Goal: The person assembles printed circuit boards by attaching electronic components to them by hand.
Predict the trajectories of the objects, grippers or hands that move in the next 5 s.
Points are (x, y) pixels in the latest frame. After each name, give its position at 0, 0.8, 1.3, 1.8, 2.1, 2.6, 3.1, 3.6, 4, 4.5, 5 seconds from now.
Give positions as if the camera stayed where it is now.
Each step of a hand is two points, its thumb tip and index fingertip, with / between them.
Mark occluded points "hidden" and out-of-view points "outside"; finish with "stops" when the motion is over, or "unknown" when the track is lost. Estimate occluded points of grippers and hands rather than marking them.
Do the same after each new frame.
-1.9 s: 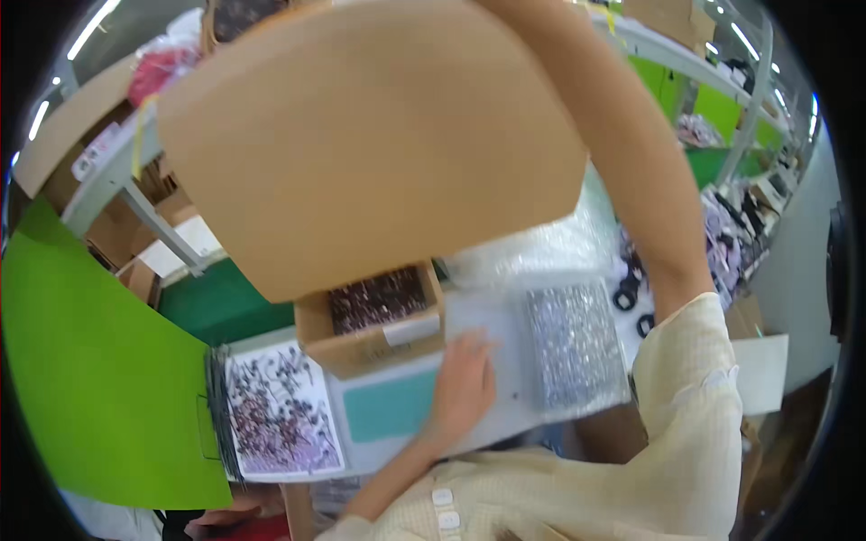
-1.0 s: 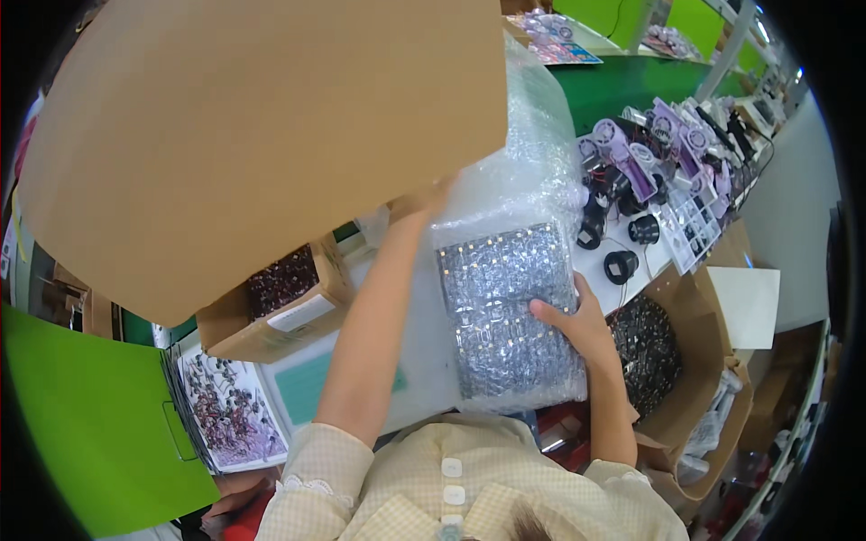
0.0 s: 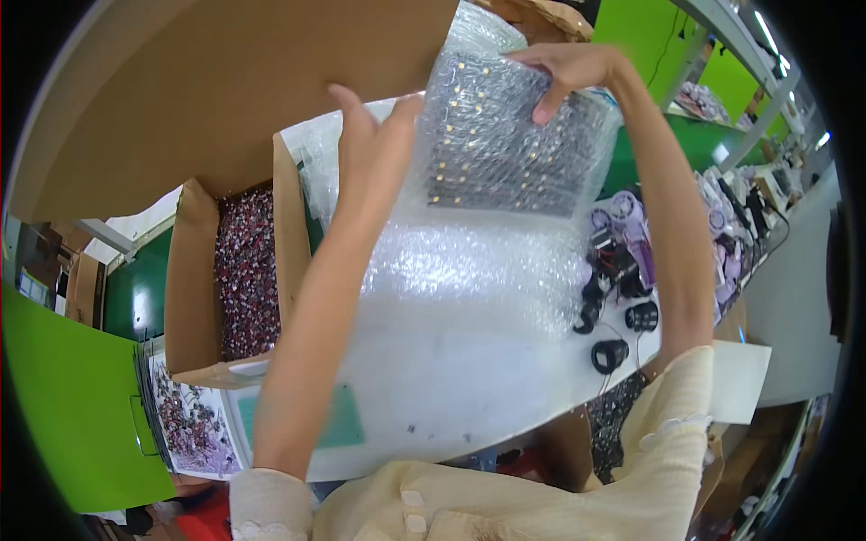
stack of black circuit board panels: (514, 138) (488, 168) (497, 209) (491, 208) (478, 214) stops
clear bubble wrap sheet: (514, 142) (490, 173) (498, 214) (516, 228) (437, 334) stops
black circuit board panel: hidden hidden hidden (475, 206) (485, 204) (516, 191) (526, 210) (529, 204) (651, 314) (463, 456) (249, 409)
left hand: (409, 97)/(346, 83) (442, 151)/(414, 114) (446, 194)/(421, 154) (436, 179)/(443, 157) (418, 146)/(408, 144) (443, 146)/(430, 149) (411, 311)/(420, 257) (357, 423)/(354, 367) (455, 436)/(477, 405) (354, 473)/(347, 457) (244, 445)/(247, 428)
right hand: (540, 126)/(487, 80) (488, 156)/(463, 108) (494, 177)/(471, 132) (543, 194)/(556, 165) (566, 280)/(565, 233) (552, 156)/(563, 164) (463, 139)/(464, 96) (518, 115)/(518, 82) (689, 262)/(690, 198) (652, 493)/(663, 385) (263, 420)/(250, 407)

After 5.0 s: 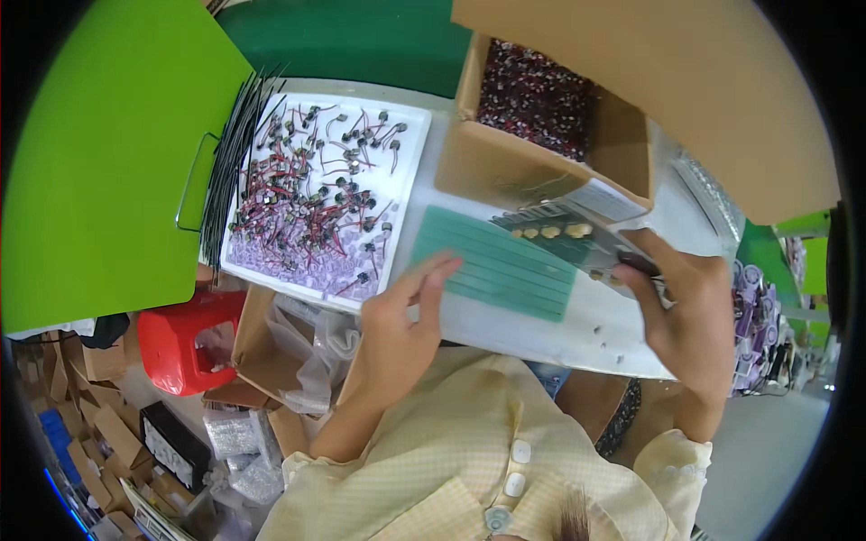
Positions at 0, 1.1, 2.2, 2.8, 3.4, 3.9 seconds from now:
black circuit board panel: (575, 241) (486, 274) (596, 245) (610, 221) (626, 246) (587, 258)
thin black edge strip: hidden hidden (444, 209) (211, 171) hidden hidden
left hand: (441, 274)/(443, 252) (444, 328)/(444, 289) (477, 254)/(461, 279) (196, 145)/(190, 160) (502, 317)/(506, 255) (517, 253)/(513, 241)
right hand: (625, 268)/(628, 247) (538, 303)/(524, 278) (662, 299)/(657, 285) (677, 272)/(663, 248) (660, 305)/(658, 267) (590, 331)/(600, 291)

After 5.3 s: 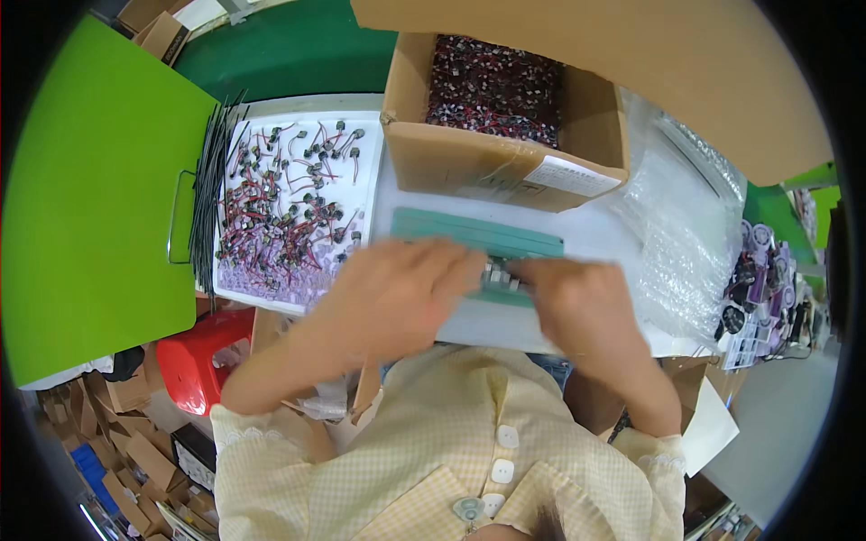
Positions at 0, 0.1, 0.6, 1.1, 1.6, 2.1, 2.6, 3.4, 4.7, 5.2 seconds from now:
black circuit board panel: (498, 275) (470, 290) (471, 305) (465, 328) (345, 200) (397, 246) (487, 291) hidden hidden hidden
black circuit board half panel: hidden hidden hidden (642, 354) (641, 242) (522, 276) (559, 259) hidden hidden hidden
left hand: (455, 291)/(475, 259) (442, 329)/(466, 299) (438, 364)/(456, 342) (429, 278)/(437, 257) (220, 214)/(224, 184) (311, 213)/(334, 188) (424, 244)/(435, 217) (664, 92)/(646, 87) outside (98, 67)/(325, 108)
right hand: (534, 295)/(525, 275) (532, 330)/(515, 293) (507, 364)/(489, 328) (662, 306)/(660, 275) (663, 226)/(663, 205) (502, 280)/(523, 248) (524, 286)/(572, 246) (503, 331)/(500, 330) (485, 342)/(485, 345) (489, 328)/(484, 329)

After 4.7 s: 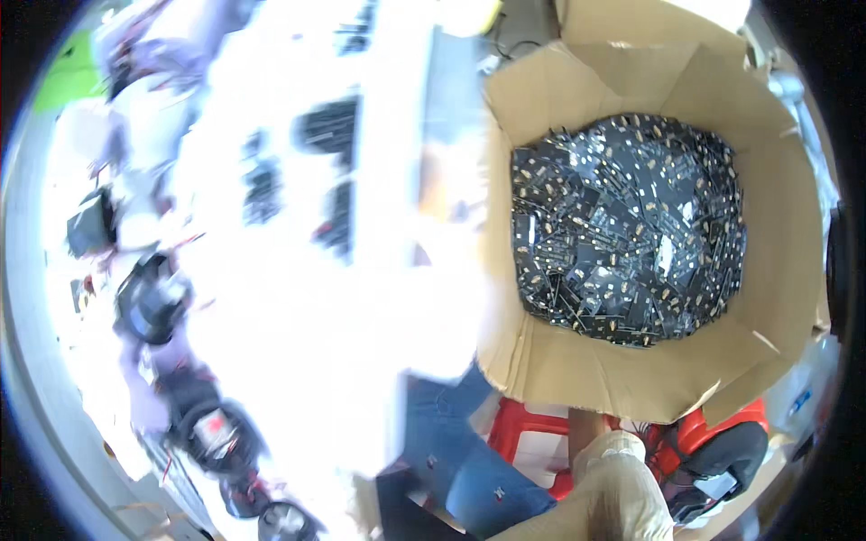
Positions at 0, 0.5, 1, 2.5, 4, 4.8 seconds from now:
right hand: (569, 380)/(575, 375) (553, 374)/(556, 375) (525, 351)/(531, 351) outside outside outside

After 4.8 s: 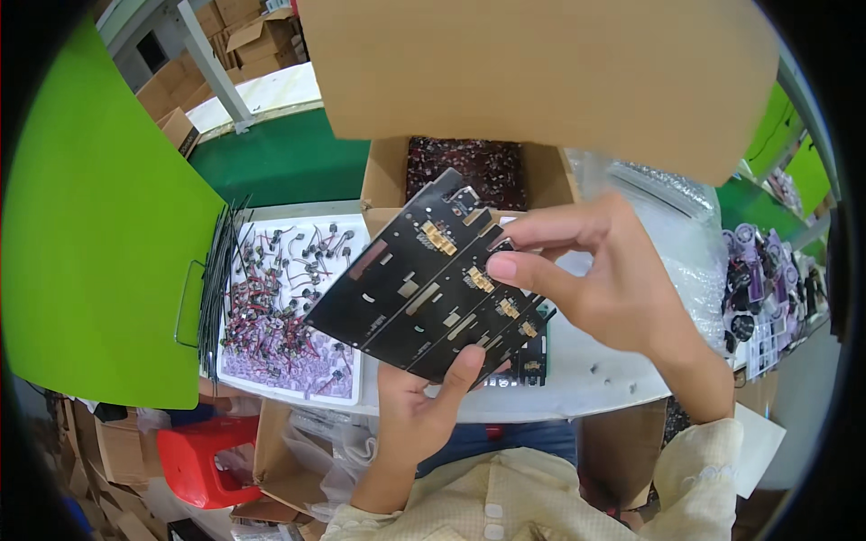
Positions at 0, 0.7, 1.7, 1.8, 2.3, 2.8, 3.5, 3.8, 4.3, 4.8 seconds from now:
black circuit board panel: (433, 284) (435, 303) (410, 265) (424, 267) (482, 340) (539, 389) (624, 434) (625, 439) (626, 426) (692, 412)
small black circuit board: hidden hidden hidden hidden hidden hidden (628, 412) (733, 410) hidden hidden
left hand: (478, 346)/(486, 333) (476, 362)/(488, 348) (432, 325)/(465, 319) (435, 331)/(461, 331) (464, 335)/(474, 366) (534, 409)/(531, 386) (623, 420)/(615, 416) (607, 438)/(610, 420) (621, 405)/(621, 370) (684, 403)/(686, 380)
right hand: (501, 259)/(490, 250) (501, 189)/(488, 176) (489, 139)/(475, 142) (505, 142)/(498, 122) (507, 304)/(495, 280) (779, 377)/(780, 368) (655, 427)/(663, 407) (713, 419)/(735, 391) (692, 417)/(689, 394) (701, 412)/(699, 399)

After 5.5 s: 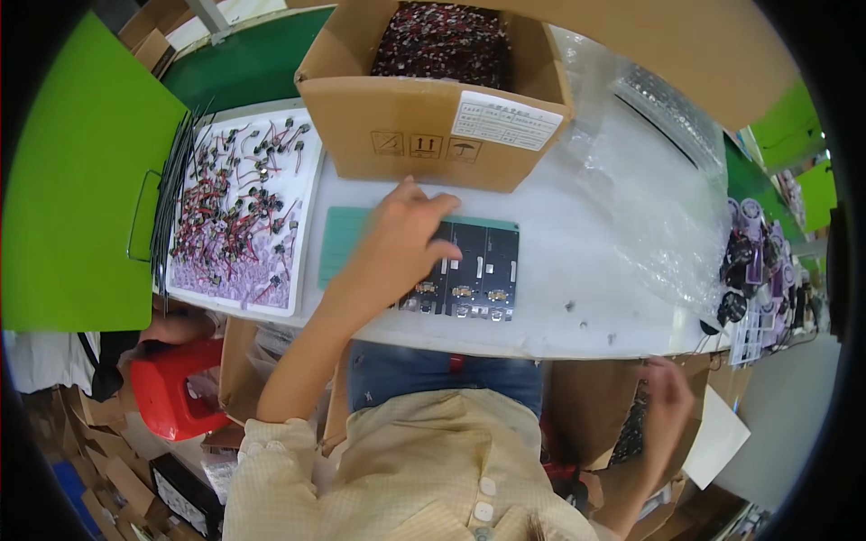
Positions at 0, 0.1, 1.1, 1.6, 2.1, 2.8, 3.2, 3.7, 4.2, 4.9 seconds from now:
black circuit board half panel: (457, 270) (459, 272) (525, 259) (454, 262) (394, 213) (351, 190) (334, 154) (349, 173) (329, 151) (273, 135)
left hand: (462, 266)/(462, 206) (454, 272)/(448, 218) (440, 308)/(452, 269) (399, 289)/(396, 258) (351, 259)/(353, 237) (317, 246)/(318, 220) (316, 208)/(322, 251) (326, 218)/(336, 185) (301, 221)/(309, 189) (239, 206)/(255, 167)
right hand: (659, 373)/(655, 367) (537, 354)/(542, 342) (559, 249)/(561, 223) (630, 185)/(628, 153) (476, 202)/(484, 178) (499, 88)/(497, 70) (453, 173)/(462, 150) (471, 185)/(487, 174) (457, 189)/(460, 170) (444, 159)/(455, 127)

